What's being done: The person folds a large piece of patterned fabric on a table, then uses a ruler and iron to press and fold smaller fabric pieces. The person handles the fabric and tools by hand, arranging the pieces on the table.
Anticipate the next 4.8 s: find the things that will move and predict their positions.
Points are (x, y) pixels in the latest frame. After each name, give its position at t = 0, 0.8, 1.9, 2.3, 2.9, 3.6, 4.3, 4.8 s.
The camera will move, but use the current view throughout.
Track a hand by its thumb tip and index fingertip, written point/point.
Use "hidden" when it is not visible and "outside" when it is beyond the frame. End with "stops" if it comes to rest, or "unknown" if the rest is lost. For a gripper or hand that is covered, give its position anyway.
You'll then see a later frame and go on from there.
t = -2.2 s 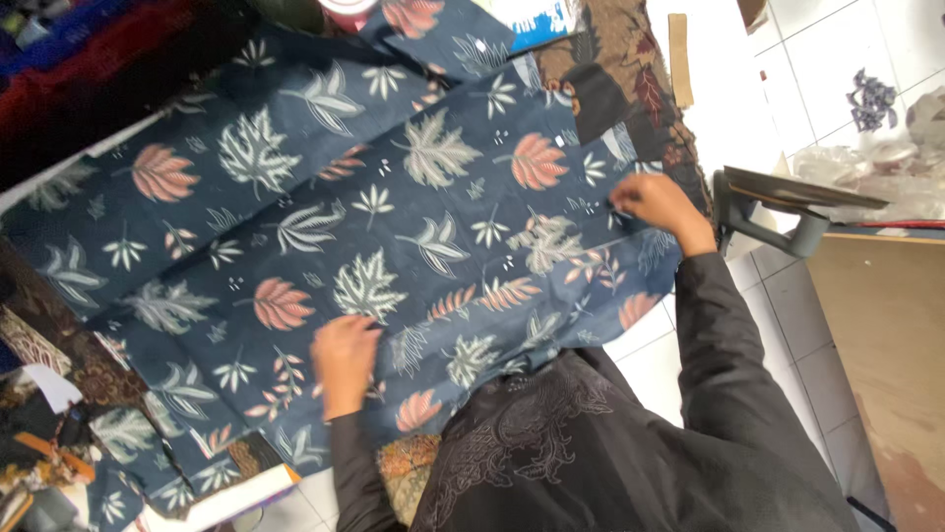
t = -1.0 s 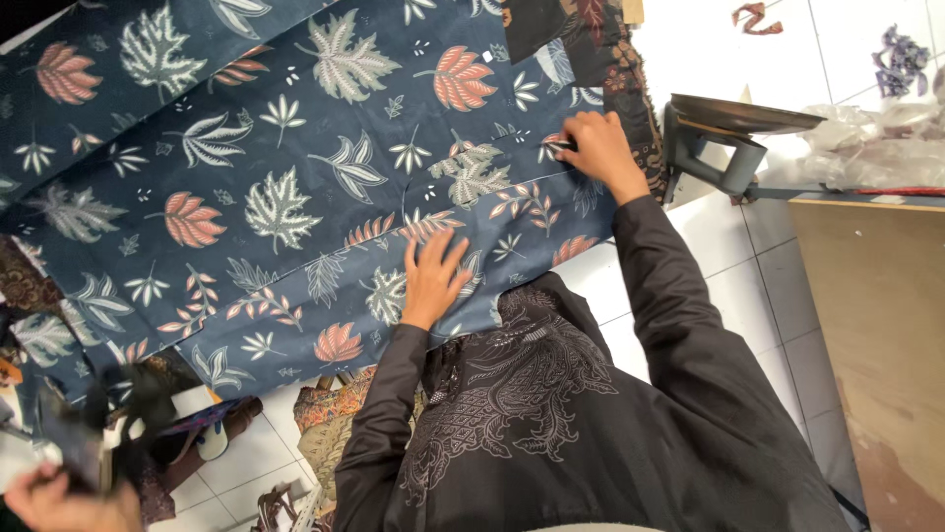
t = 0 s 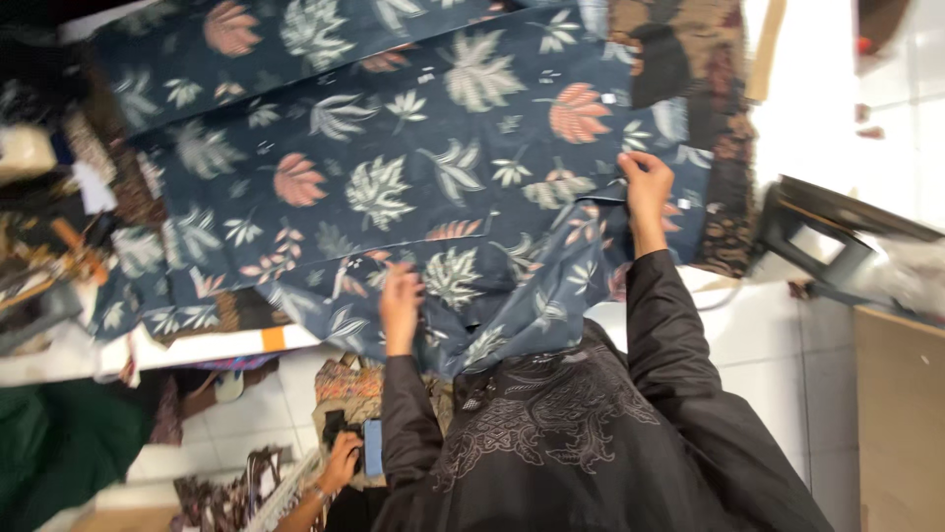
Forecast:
large blue leaf-print fabric panel: (421, 222) (395, 207) (457, 247) (472, 306) (673, 305) (838, 508) (423, 163) outside
left hand: (412, 276)/(410, 265) (203, 258)/(182, 263) (272, 175)/(270, 171) (273, 256)/(270, 251) (626, 318)/(635, 270) (732, 439)/(731, 416) (39, 160)/(14, 150) outside
right hand: (622, 155)/(626, 155) (603, 150)/(607, 144) (666, 123)/(669, 116) (708, 160)/(712, 154) (711, 339)/(718, 314) (926, 332)/(936, 313) outside outside

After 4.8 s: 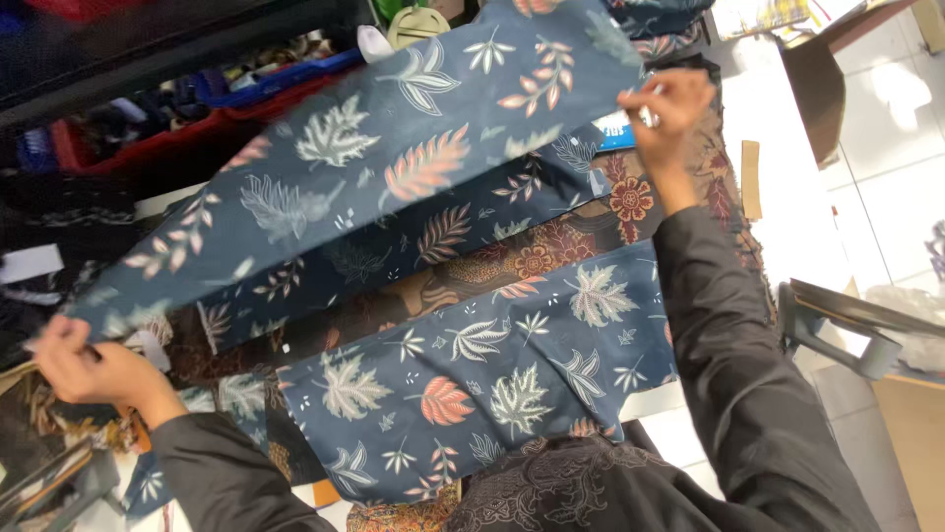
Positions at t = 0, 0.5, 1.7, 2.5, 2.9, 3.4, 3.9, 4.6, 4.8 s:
large blue leaf-print fabric panel: (376, 155) (378, 225) (523, 405) (490, 321) (495, 363) (513, 371) (507, 374) (524, 258) (543, 272)
large blue leaf-print fabric panel: (406, 236) hidden (533, 409) (505, 335) hidden hidden hidden hidden hidden
large blue leaf-print fabric panel: (495, 369) (495, 369) (495, 369) (495, 369) (495, 369) hidden hidden (539, 377) (569, 363)
left hand: (86, 339)/(83, 327) (237, 362)/(229, 352) (232, 485)/(209, 479) (212, 494)/(219, 489) (362, 511)/(361, 491) (424, 371)/(407, 331) (378, 387)/(374, 362) (345, 360)/(361, 350) (406, 368)/(414, 340)
right hand: (622, 101)/(623, 106) (576, 218)/(567, 210) (887, 291)/(868, 280) (769, 245)/(755, 241) (704, 365)/(691, 349) (674, 330)/(713, 314) (657, 334)/(659, 317) (791, 199)/(787, 196) (749, 226)/(737, 229)

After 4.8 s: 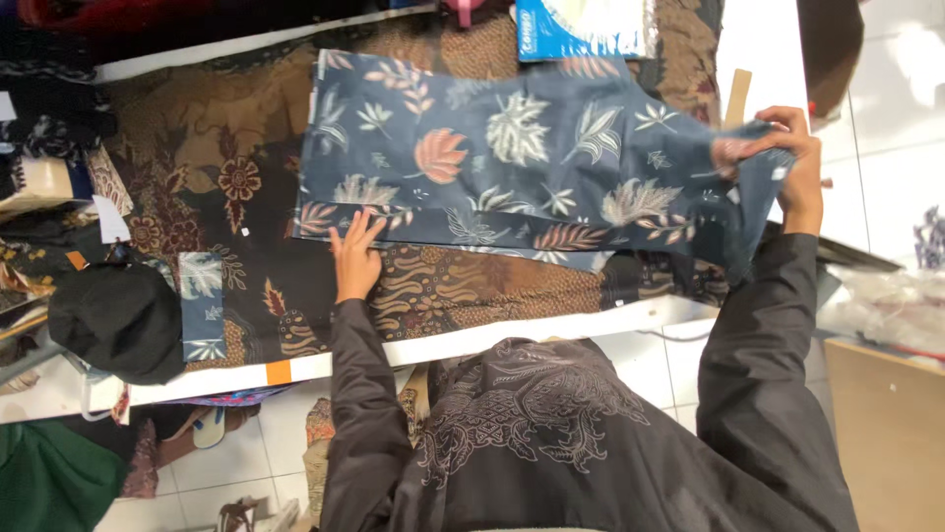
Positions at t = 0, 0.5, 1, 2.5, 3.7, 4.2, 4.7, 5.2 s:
large blue leaf-print fabric panel: (532, 163) (430, 195) (451, 180) (490, 197) (504, 210) (464, 181) (452, 175) (455, 175)
left hand: (376, 246)/(387, 218) (365, 197)/(398, 183) (368, 190)/(385, 213) (540, 197)/(531, 165) (566, 231)/(559, 192) (368, 206)/(383, 197) (224, 320)/(200, 312) (230, 316)/(214, 313)
right hand: (757, 141)/(744, 143) (356, 163)/(328, 90) (554, 162)/(568, 149) (599, 207)/(610, 191) (593, 230)/(605, 195) (442, 207)/(448, 162) (437, 209)/(439, 170) (438, 209)/(440, 169)

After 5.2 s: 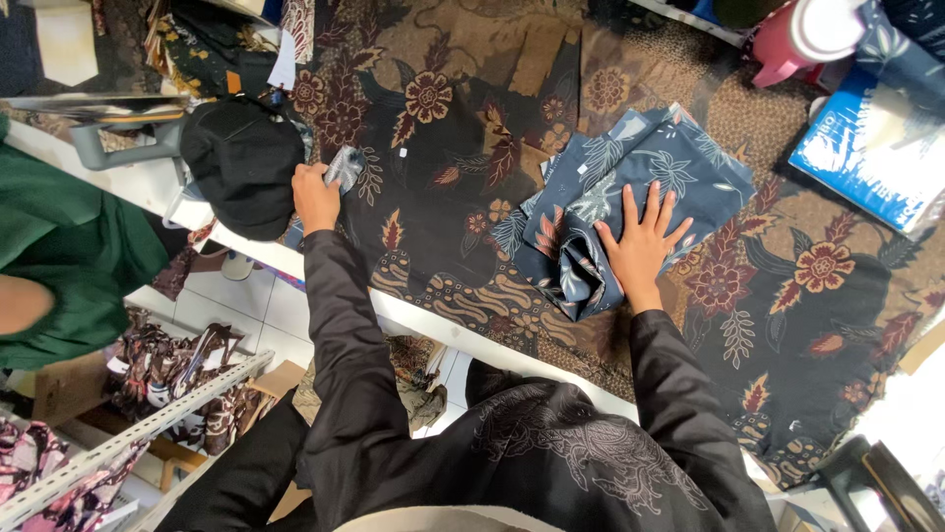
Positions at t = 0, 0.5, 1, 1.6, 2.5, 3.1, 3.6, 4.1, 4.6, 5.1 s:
large blue leaf-print fabric panel: (638, 204) (639, 204) (650, 194) (653, 190) (649, 181) (645, 182) (638, 177) (650, 177) (641, 180) (661, 228)
small blue leaf-print fabric rectangle: (341, 173) (376, 172) (537, 221) (551, 227) (522, 242) (530, 217) (530, 214) (527, 221) (471, 201) (477, 214)
small blue leaf-print fabric rectangle: hidden hidden hidden (311, 134) (516, 198) (565, 201) (563, 199) (557, 204) (469, 195) (479, 209)
tapered blue fabric piece with pale backing: hidden hidden hidden hidden hidden (238, 165) (248, 146) (402, 176) (379, 159) (379, 159)
left hand: (337, 179)/(325, 167) (367, 157)/(364, 135) (493, 197)/(494, 170) (312, 142)/(310, 145) (471, 182)/(468, 177) (300, 173)/(279, 157) (234, 149)/(235, 145) (396, 168)/(386, 152) (486, 211)/(495, 201) (495, 223)/(505, 209)
right hand: (596, 223)/(627, 188) (603, 218)/(627, 187) (528, 236)/(531, 225) (540, 240)/(542, 233) (516, 232)/(514, 219) (552, 214)/(555, 206) (553, 212)/(554, 202) (545, 222)/(546, 213) (589, 209)/(582, 189) (755, 312)/(751, 300)

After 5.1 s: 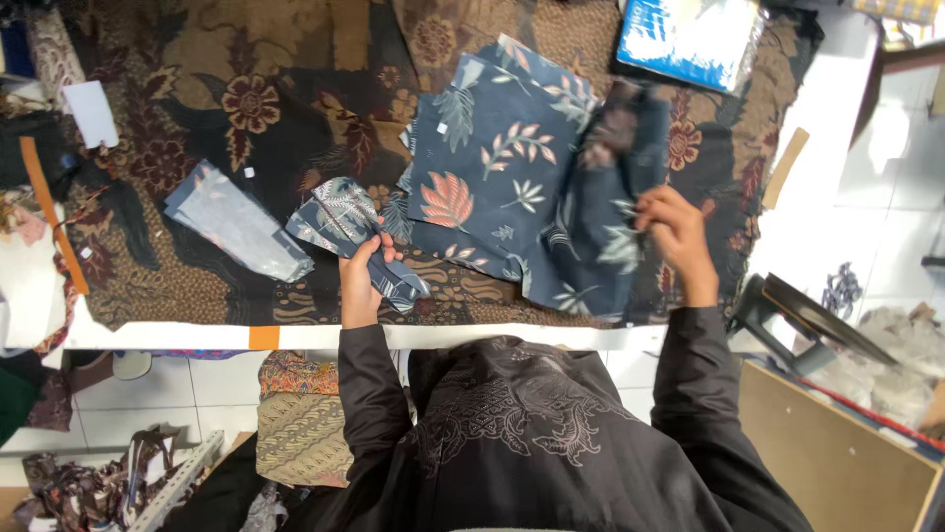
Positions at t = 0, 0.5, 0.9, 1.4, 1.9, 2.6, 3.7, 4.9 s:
small blue leaf-print fabric rectangle: (351, 236) (370, 228) (347, 246) (442, 240) (454, 246) (461, 271) (471, 253) (498, 242)
small blue leaf-print fabric rectangle: (351, 229) (369, 220) (345, 238) (448, 229) (463, 235) (470, 260) (496, 241) (512, 229)
left hand: (375, 237)/(379, 218) (390, 233)/(395, 216) (368, 241)/(372, 228) (446, 250)/(446, 236) (456, 259)/(443, 244) (456, 283)/(450, 263) (483, 248)/(482, 232) (512, 257)/(500, 230)
right hand: (640, 220)/(633, 211) (558, 203)/(586, 171) (503, 237)/(514, 212) (460, 258)/(463, 246) (483, 263)/(486, 257) (486, 279)/(486, 263) (509, 277)/(543, 250) (531, 264)/(543, 250)

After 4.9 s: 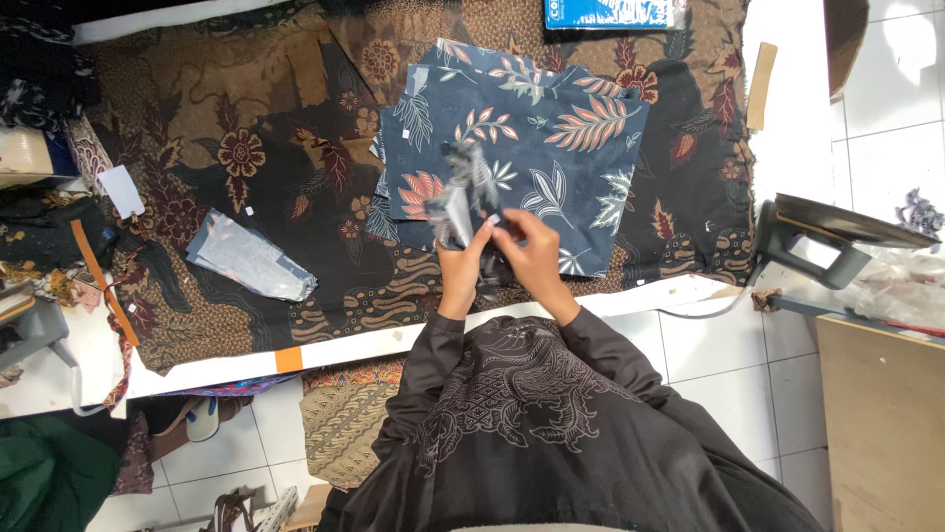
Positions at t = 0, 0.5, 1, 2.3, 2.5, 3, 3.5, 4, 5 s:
large blue leaf-print fabric panel: (514, 155) (514, 155) (514, 155) (514, 155) (514, 155) (488, 153) (511, 149) (517, 154) (561, 182)
small blue leaf-print fabric rectangle: (465, 214) (451, 223) (464, 209) (541, 185) (553, 177) (538, 177) (545, 171) hidden hidden
small blue leaf-print fabric rectangle: (475, 199) (496, 190) (472, 200) (546, 179) (558, 171) (543, 171) (550, 167) hidden hidden
left hand: (484, 226)/(469, 205) (473, 215)/(463, 201) (477, 217)/(481, 218) (557, 182)/(547, 180) (574, 176)/(550, 149) (406, 187)/(360, 173) (456, 186)/(440, 169) (585, 221)/(573, 188) (582, 248)/(574, 205)
right hand: (499, 226)/(508, 211) (506, 227)/(513, 214) (493, 238)/(492, 224) (598, 200)/(614, 193) (582, 216)/(603, 188) (524, 230)/(535, 194) (527, 229)/(539, 194) (579, 231)/(589, 206) (603, 212)/(612, 205)

